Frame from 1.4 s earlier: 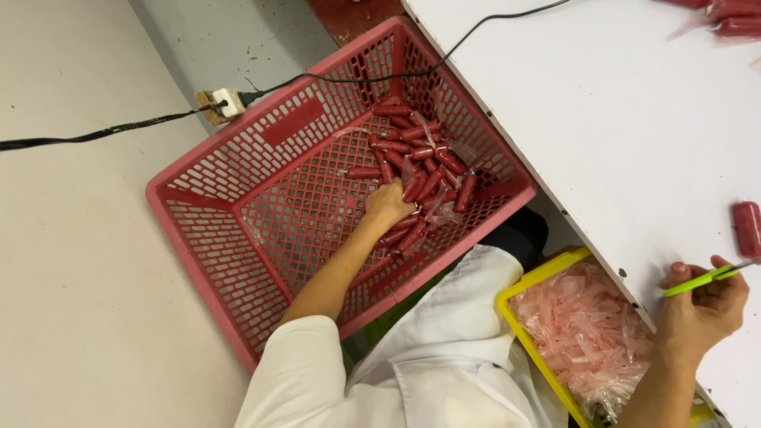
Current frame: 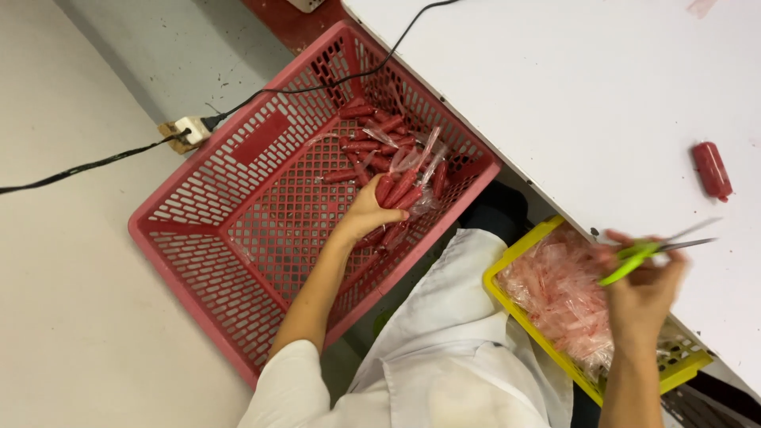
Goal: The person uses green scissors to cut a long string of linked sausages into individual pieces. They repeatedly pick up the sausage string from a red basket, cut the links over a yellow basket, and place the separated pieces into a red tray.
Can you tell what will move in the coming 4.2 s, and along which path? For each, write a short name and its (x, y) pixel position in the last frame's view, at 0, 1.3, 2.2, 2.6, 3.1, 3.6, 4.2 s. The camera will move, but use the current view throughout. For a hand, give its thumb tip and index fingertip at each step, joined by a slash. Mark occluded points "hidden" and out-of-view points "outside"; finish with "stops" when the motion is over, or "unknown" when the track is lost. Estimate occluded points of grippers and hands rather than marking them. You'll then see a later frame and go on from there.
green-handled scissors: (648, 252) (579, 353) (571, 347) (572, 352) (573, 360) (568, 358) (572, 363)
bunch of red sausages: (400, 188) (630, 315) (603, 318) (595, 310) (592, 291) (596, 301) (597, 308)
left hand: (408, 214)/(399, 176) (632, 313)/(681, 303) (589, 296)/(642, 297) (588, 293)/(618, 291) (591, 280)/(622, 280) (586, 284)/(618, 280) (588, 290)/(625, 285)
right hand: (606, 255)/(644, 243) (571, 379)/(585, 344) (561, 373)/(575, 339) (564, 377)/(579, 344) (566, 390)/(579, 358) (559, 386)/(575, 354) (561, 387)/(578, 357)

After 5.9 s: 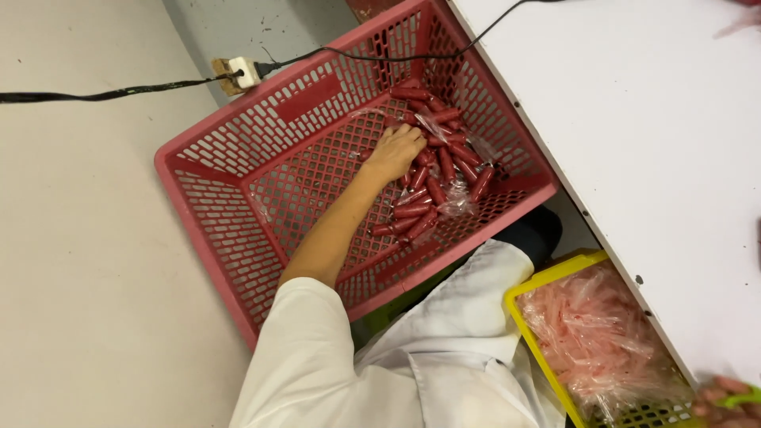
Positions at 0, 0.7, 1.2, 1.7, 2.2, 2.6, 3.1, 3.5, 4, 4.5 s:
green-handled scissors: (743, 399) (760, 365) outside (755, 360) (755, 356) (757, 365) (563, 342) (584, 395) (571, 384) (575, 382)
bunch of red sausages: (419, 140) (412, 139) (419, 154) (417, 186) (400, 168) (392, 177) (596, 288) (643, 351) (617, 333) (615, 337)
left hand: (406, 155)/(424, 143) (413, 159)/(411, 150) (411, 179)/(421, 150) (405, 194)/(417, 179) (384, 177)/(399, 148) (376, 183)/(381, 159) (585, 291)/(615, 261) (619, 334)/(674, 336) (596, 339)/(643, 318) (602, 323)/(644, 320)
right hand: (718, 371)/(699, 381) outside outside outside outside outside/(759, 387) (544, 365)/(576, 333) (562, 412)/(586, 389) (553, 403)/(576, 379) (553, 395)/(579, 372)

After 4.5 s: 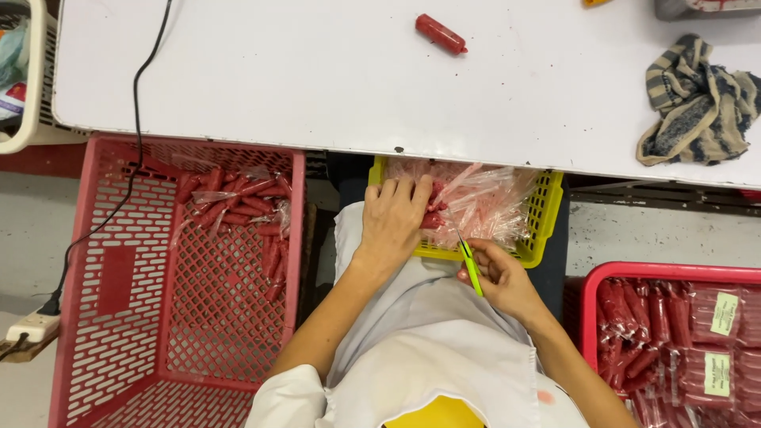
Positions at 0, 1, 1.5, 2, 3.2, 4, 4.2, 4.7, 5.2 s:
green-handled scissors: (466, 252) (478, 248) (475, 252) (471, 248) (665, 316) (620, 222) (610, 201) (432, 108) (432, 99)
bunch of red sausages: (432, 207) (445, 209) (443, 217) (427, 212) (630, 306) hidden hidden hidden hidden
bunch of red sausages: hidden hidden hidden hidden hidden (273, 263) (270, 261) (280, 257) (254, 305)
left hand: (421, 206)/(427, 179) (428, 189)/(454, 164) (430, 201)/(454, 177) (419, 208)/(428, 176) (572, 334)/(597, 281) (219, 239)/(203, 231) (253, 257)/(258, 241) (306, 261)/(260, 245) (261, 320)/(272, 291)
right hand: (462, 277)/(463, 242) (473, 272)/(476, 241) (471, 277)/(473, 247) (465, 272)/(465, 243) (675, 320)/(639, 289) (660, 234)/(671, 225) (554, 152)/(558, 138) (412, 112)/(421, 97) (413, 112)/(424, 94)

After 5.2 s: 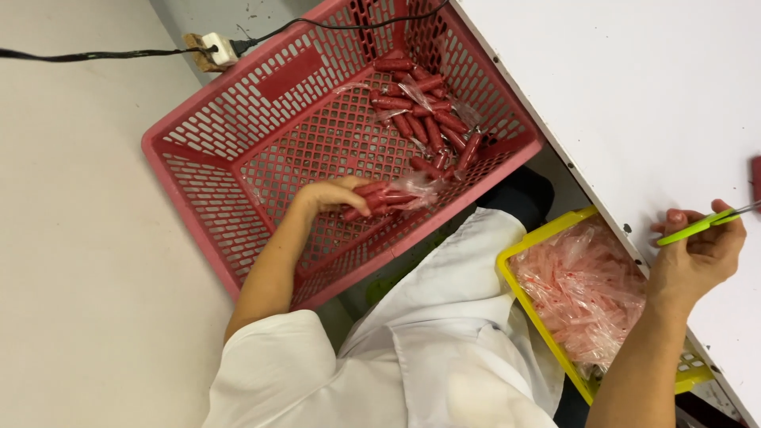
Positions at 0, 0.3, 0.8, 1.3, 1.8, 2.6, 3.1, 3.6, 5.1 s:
green-handled scissors: (717, 219) (716, 219) (720, 221) (652, 292) (580, 331) (592, 392) (577, 372) (583, 365) (598, 375)
bunch of red sausages: (376, 199) (380, 166) (428, 160) (417, 139) (587, 265) (698, 375) (652, 352) (609, 342) (583, 332)
left hand: (367, 214)/(388, 200) (386, 191)/(387, 179) (443, 163)/(432, 150) (427, 141)/(428, 139) (567, 278)/(610, 247) (673, 381)/(668, 364) (639, 374)/(641, 355) (597, 366)/(609, 347) (562, 349)/(578, 332)
right hand: (684, 210)/(714, 207) (682, 209)/(713, 207) (689, 214)/(713, 211) (613, 292)/(659, 268) (553, 348)/(593, 321) (571, 401)/(596, 381) (557, 385)/(585, 364) (560, 375)/(590, 355) (578, 385)/(598, 371)

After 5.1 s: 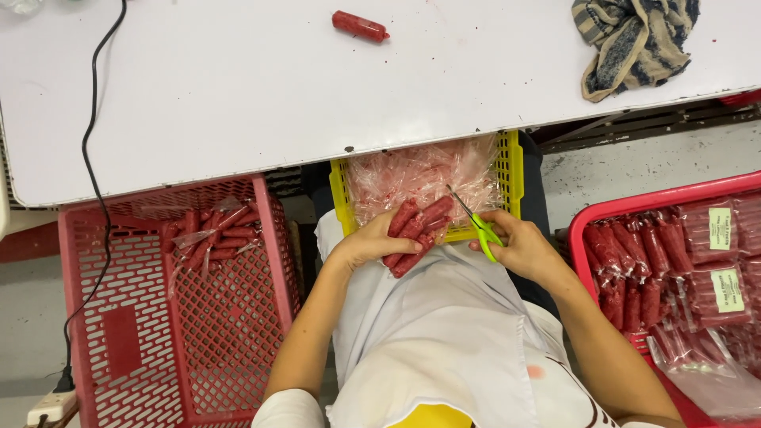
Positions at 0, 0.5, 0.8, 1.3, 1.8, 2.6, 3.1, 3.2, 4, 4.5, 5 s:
green-handled scissors: (478, 222) (474, 224) (482, 233) (468, 228) (517, 218) (696, 318) (509, 119) (467, 75) (375, 80) (378, 75) (382, 71)
bunch of red sausages: (416, 232) (409, 233) (399, 229) (401, 218) (442, 200) (668, 315) hidden hidden hidden hidden hidden
bunch of red sausages: hidden hidden hidden hidden hidden hidden (283, 296) (287, 288) (260, 284) (244, 282) (277, 236)
left hand: (424, 255)/(423, 228) (418, 253)/(422, 219) (408, 246)/(409, 217) (407, 233)/(407, 205) (459, 211)/(455, 178) (451, 172)/(462, 156) (252, 297)/(259, 295) (278, 304)/(276, 296) (268, 286)/(248, 276) (256, 277)/(239, 284) (292, 249)/(268, 235)
right hand: (476, 246)/(477, 218) (469, 249)/(472, 221) (481, 257)/(480, 230) (466, 251)/(465, 222) (513, 221)/(508, 189) (675, 308)/(687, 297) (498, 85)/(495, 80) (449, 81)/(447, 78) (356, 89)/(368, 75) (362, 83)/(372, 72) (369, 83)/(378, 70)

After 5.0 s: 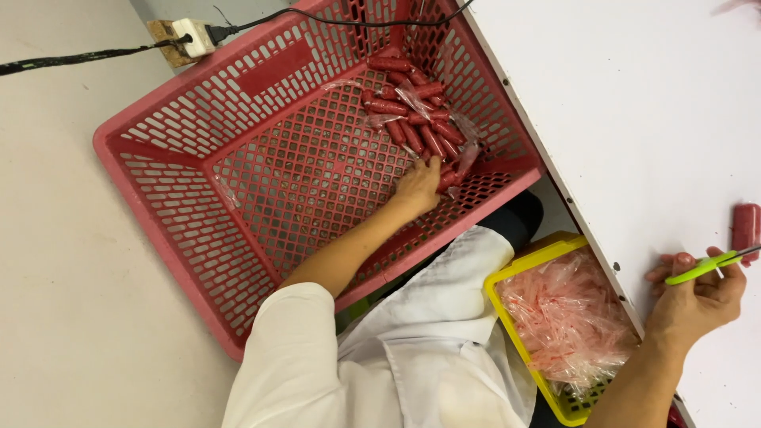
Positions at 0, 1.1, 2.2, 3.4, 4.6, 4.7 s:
green-handled scissors: (713, 263) (724, 260) (578, 368) (561, 378) (568, 385) (572, 379)
bunch of red sausages: (442, 177) (474, 158) (559, 329) (545, 336) (607, 307) (603, 306)
left hand: (434, 197)/(436, 164) (473, 178)/(464, 148) (555, 366)/(564, 331) (544, 369)/(551, 344) (625, 308)/(615, 288) (623, 310)/(612, 290)
right hand: (691, 251)/(708, 256) (694, 249)/(712, 254) (558, 382)/(583, 353) (546, 395)/(567, 365) (552, 394)/(586, 380) (557, 390)/(590, 377)

